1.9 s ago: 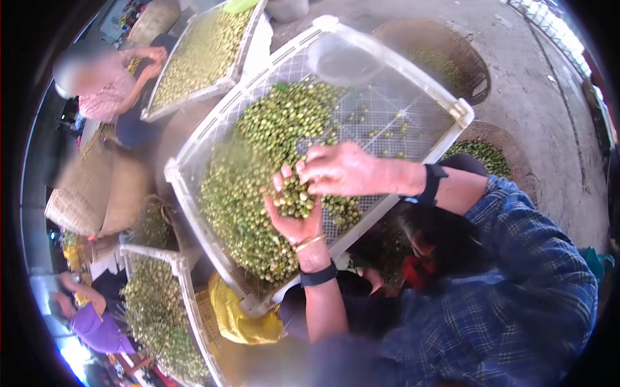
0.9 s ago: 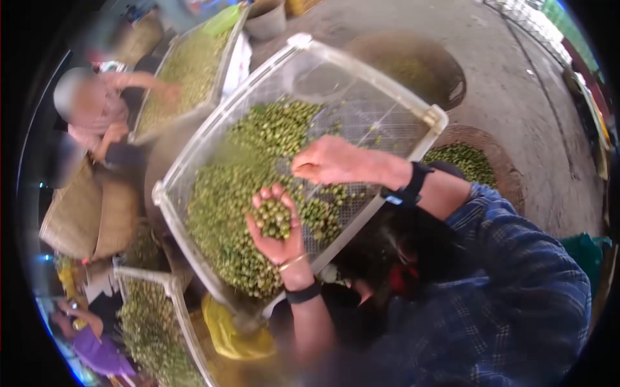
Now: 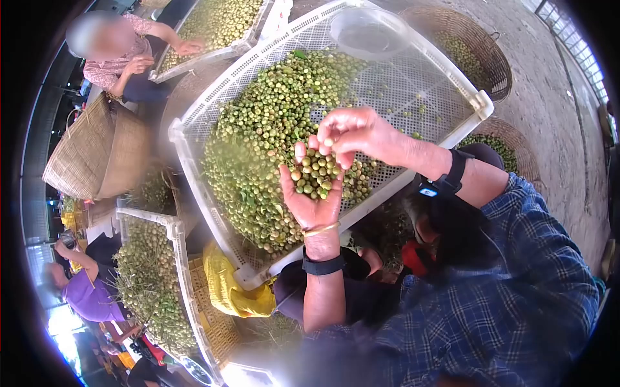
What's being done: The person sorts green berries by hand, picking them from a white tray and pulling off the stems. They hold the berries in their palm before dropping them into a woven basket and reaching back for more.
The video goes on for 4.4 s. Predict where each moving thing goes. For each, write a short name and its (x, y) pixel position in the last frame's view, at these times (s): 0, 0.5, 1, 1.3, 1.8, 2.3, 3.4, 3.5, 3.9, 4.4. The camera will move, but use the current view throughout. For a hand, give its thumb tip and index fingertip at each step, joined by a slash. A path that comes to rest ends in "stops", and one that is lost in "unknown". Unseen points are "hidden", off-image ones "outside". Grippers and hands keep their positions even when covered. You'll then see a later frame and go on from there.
handful of green berries: (315, 174) (323, 182) (334, 184) (340, 167) (353, 155) (341, 161) (307, 175) (316, 178) (335, 178) (321, 172)
left hand: (282, 167)/(299, 144) (295, 165)/(313, 149) (307, 162)/(323, 150) (310, 155)/(328, 138) (322, 143)/(342, 126) (319, 148)/(340, 126) (273, 171)/(280, 146) (284, 171)/(298, 144) (314, 165)/(330, 148) (289, 165)/(301, 142)
right hand: (332, 150)/(324, 146) (321, 162)/(317, 156) (331, 172)/(327, 163) (336, 117)/(336, 134) (469, 34)/(442, 37) (363, 189)/(362, 176) (365, 227)/(349, 217) (357, 193)/(348, 183) (361, 199)/(363, 190) (380, 243)/(376, 234)

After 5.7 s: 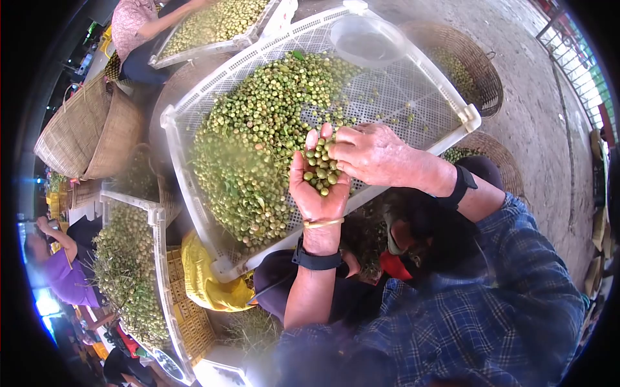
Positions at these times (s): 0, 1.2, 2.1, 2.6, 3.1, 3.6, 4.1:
right hand: (347, 166)/(345, 158) (345, 136)/(342, 128) (337, 139)/(336, 133) (337, 131)/(334, 130) (342, 135)/(333, 127) (342, 152)/(335, 144) (339, 145)/(338, 141)

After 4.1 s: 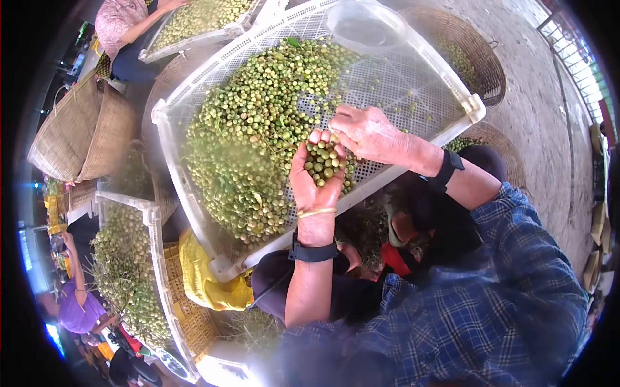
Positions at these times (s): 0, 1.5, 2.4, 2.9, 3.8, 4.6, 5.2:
handful of green berries: (323, 162) (309, 168) (323, 154) (333, 158) (314, 149) (311, 147) (323, 152)
left hand: (302, 144)/(314, 134) (298, 145)/(313, 129) (297, 134)/(312, 122) (312, 134)/(323, 127) (290, 133)/(302, 118) (288, 131)/(300, 118) (300, 134)/(310, 123)
right hand: (339, 138)/(339, 133) (316, 161)/(319, 158) (331, 121)/(332, 122) (324, 127)/(327, 125) (322, 136)/(315, 122) (347, 130)/(349, 129) (331, 121)/(337, 120)

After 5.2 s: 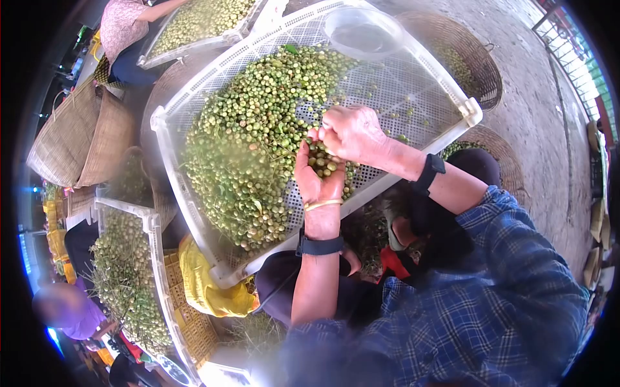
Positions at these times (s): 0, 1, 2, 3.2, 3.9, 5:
handful of green berries: (323, 160) (354, 121) (353, 136) (515, 210) (518, 207) (513, 207)
left hand: (299, 142)/(310, 131) (277, 114)/(286, 105) (338, 123)/(336, 120) (512, 182)/(511, 183) (518, 212)/(519, 206) (462, 228)/(462, 220)
right hand: (330, 129)/(337, 128) (354, 93)/(336, 98) (346, 111)/(337, 117) (522, 197)/(518, 193) (523, 195)/(522, 189) (518, 196)/(516, 190)

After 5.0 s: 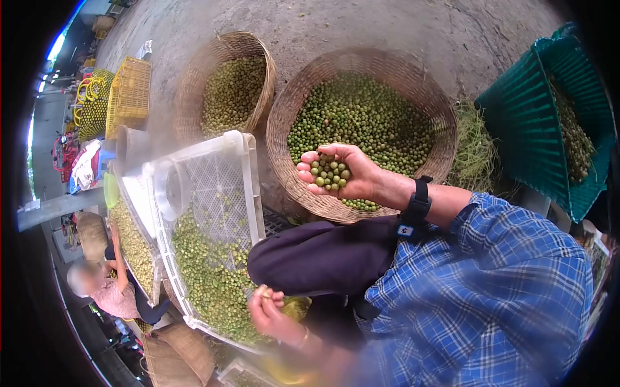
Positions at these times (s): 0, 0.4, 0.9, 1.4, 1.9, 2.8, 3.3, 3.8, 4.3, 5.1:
handful of green berries: (329, 171) (334, 172) (332, 182) (335, 187) hidden hidden hidden hidden hidden hidden
left hand: (267, 294)/(264, 288) (268, 288)/(267, 291) (338, 205)/(331, 196) (332, 201)/(332, 203) (279, 299)/(276, 299) (299, 293)/(295, 292) (299, 298)/(294, 295) (297, 293)/(293, 290) (283, 302)/(261, 295) (254, 290)/(253, 286)
right hand: (323, 149)/(307, 157) (326, 149)/(310, 159) (321, 158)/(307, 168) (323, 165)/(309, 177) (376, 135)/(372, 129) (352, 119)/(356, 120) (340, 116)/(338, 116) (349, 116)/(352, 116) (361, 25)/(362, 39) (227, 259)/(222, 247)

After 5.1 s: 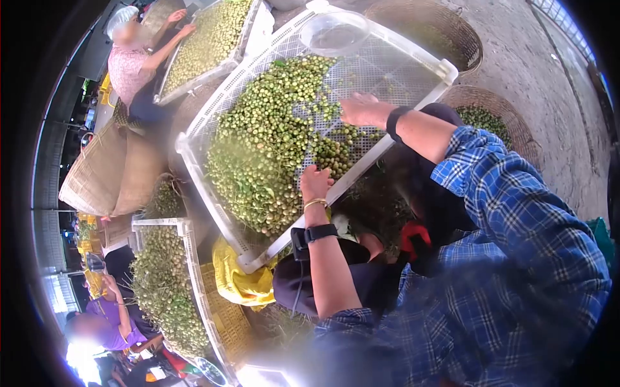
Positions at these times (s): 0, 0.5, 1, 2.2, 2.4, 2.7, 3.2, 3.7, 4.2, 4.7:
handful of green berries: (329, 155) (315, 164) (289, 138) (288, 153) (291, 152) (269, 153) (281, 153) (292, 152) (307, 148) hidden
left hand: (326, 169)/(318, 167) (296, 149)/(305, 139) (267, 132)/(277, 116) (269, 148)/(276, 132) (269, 148)/(277, 132) (245, 153)/(252, 135) (257, 150)/(269, 128) (268, 147)/(277, 131) (289, 136)/(296, 129) (288, 142)/(294, 138)
right hand: (343, 119)/(345, 108) (303, 153)/(309, 154) (308, 123)/(305, 121) (292, 129)/(295, 126) (291, 128)/(293, 125) (318, 177)/(310, 176) (294, 148)/(288, 137) (286, 132)/(286, 126) (290, 127)/(285, 121) (296, 127)/(290, 124)

